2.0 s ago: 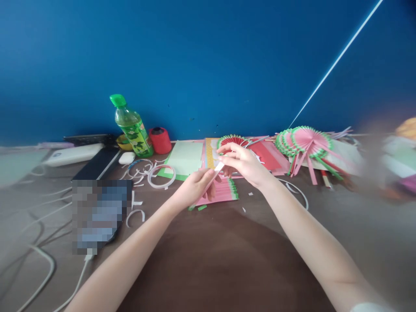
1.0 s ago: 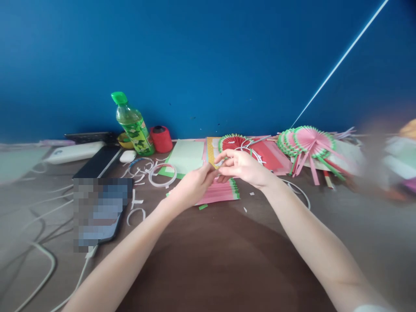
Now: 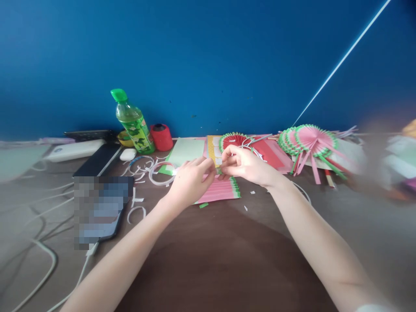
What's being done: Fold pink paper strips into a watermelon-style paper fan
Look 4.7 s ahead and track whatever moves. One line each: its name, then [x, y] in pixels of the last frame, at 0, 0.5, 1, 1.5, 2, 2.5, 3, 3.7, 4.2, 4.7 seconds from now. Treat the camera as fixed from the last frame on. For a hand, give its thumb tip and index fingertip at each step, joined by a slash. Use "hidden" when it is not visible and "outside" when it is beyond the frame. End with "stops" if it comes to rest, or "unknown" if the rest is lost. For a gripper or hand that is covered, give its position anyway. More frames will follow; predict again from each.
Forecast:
right hand: [218, 172]/[226, 162] [220, 172]/[224, 165] [219, 170]/[225, 164] [221, 171]/[223, 168] [221, 172]/[223, 169] [223, 172]/[225, 166] [222, 169]/[226, 165] [221, 172]/[225, 166] [220, 173]/[224, 167] [220, 176]/[219, 173]

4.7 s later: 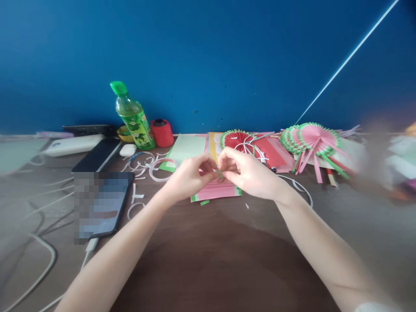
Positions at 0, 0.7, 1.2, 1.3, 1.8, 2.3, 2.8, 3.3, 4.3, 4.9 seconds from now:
right hand: [223, 173]/[222, 170] [224, 173]/[228, 164] [224, 172]/[231, 165] [225, 172]/[231, 165] [224, 174]/[229, 167] [222, 174]/[229, 167] [222, 176]/[221, 179] [223, 175]/[225, 178] [228, 176]/[229, 177] [227, 176]/[229, 177]

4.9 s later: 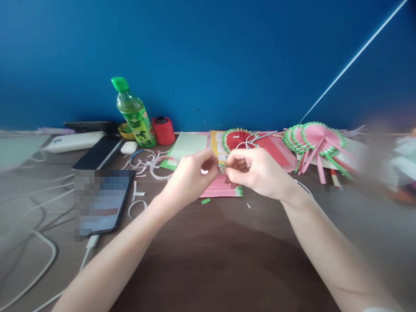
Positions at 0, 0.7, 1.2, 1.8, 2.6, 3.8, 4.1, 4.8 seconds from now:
left hand: [214, 168]/[217, 173] [218, 169]/[218, 174] [218, 171]/[214, 179] [220, 169]/[216, 179] [220, 174]/[214, 184] [218, 176]/[215, 185] [220, 174]/[216, 185] [218, 167]/[218, 175]
right hand: [227, 175]/[229, 176] [227, 173]/[230, 175] [228, 175]/[227, 180] [229, 173]/[228, 179] [227, 176]/[229, 184] [227, 177]/[229, 185] [226, 178]/[228, 184] [227, 168]/[227, 174]

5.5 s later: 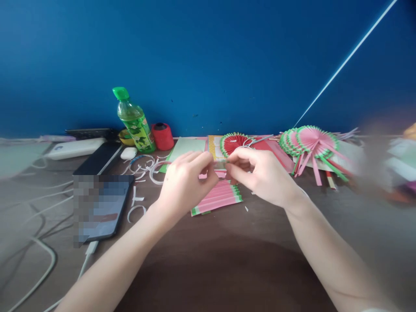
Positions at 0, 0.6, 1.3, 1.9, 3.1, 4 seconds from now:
pleated pink paper with green edges: [220, 172] [225, 144] [225, 146] [226, 160] [185, 163] [193, 169]
pleated pink paper with green edges: [216, 197] [216, 197] [216, 197] [216, 197] [215, 196] [216, 174]
white tape backing strip: [220, 165] [182, 147] hidden hidden hidden hidden
left hand: [206, 169]/[209, 176] [162, 151]/[161, 154] [168, 152]/[166, 153] [208, 169]/[210, 157] [191, 155]/[196, 156] [197, 161]/[200, 164]
right hand: [226, 168]/[226, 173] [246, 143]/[246, 148] [253, 144]/[255, 148] [246, 150]/[244, 154] [217, 195]/[208, 171] [217, 170]/[215, 179]

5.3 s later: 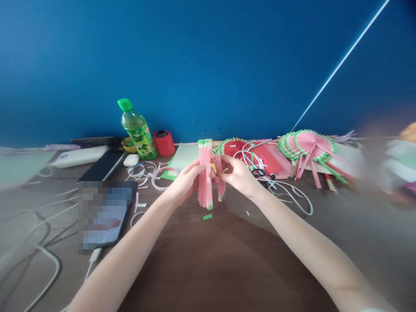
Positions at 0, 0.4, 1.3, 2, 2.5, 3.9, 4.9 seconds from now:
pleated pink paper with green edges: [204, 175] [205, 173] [208, 180] [206, 176] [209, 177] [210, 178] [211, 183]
pleated pink paper with green edges: [219, 175] [215, 171] [224, 179] [224, 182] [224, 180] [225, 180] [225, 184]
left hand: [207, 166]/[215, 162] [207, 164]/[213, 160] [212, 168]/[217, 170] [212, 171]/[217, 165] [214, 172]/[218, 170] [216, 174]/[218, 174] [217, 180]/[215, 185]
right hand: [217, 175]/[211, 167] [215, 171]/[212, 167] [220, 164]/[223, 162] [223, 165]/[223, 161] [222, 164]/[226, 159] [222, 163]/[225, 160] [220, 170]/[225, 165]

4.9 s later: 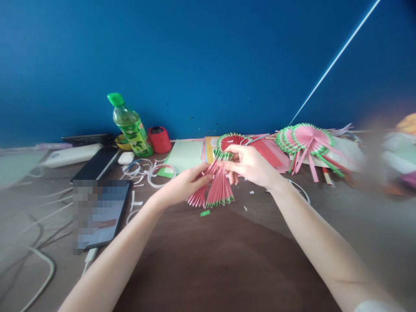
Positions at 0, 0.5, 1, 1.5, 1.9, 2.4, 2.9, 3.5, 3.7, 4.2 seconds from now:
pleated pink paper with green edges: [207, 179] [207, 180] [209, 181] [211, 182] [206, 172] [205, 171] [206, 173] stops
pleated pink paper with green edges: [220, 179] [220, 180] [221, 182] [221, 183] [220, 173] stops
left hand: [213, 176]/[211, 181] [213, 176]/[212, 182] [215, 178]/[213, 184] [218, 177]/[218, 181] [211, 165]/[213, 167] [209, 164]/[209, 167] [214, 172]/[218, 164] [209, 175]/[215, 164] [211, 175]/[215, 163] [215, 178]/[214, 166]
right hand: [216, 165]/[221, 160] [216, 166]/[218, 160] [214, 166]/[217, 160] [212, 164]/[213, 152] [214, 163]/[219, 150] [212, 178]/[220, 174] [214, 178]/[213, 176] [216, 180]/[232, 173] stops

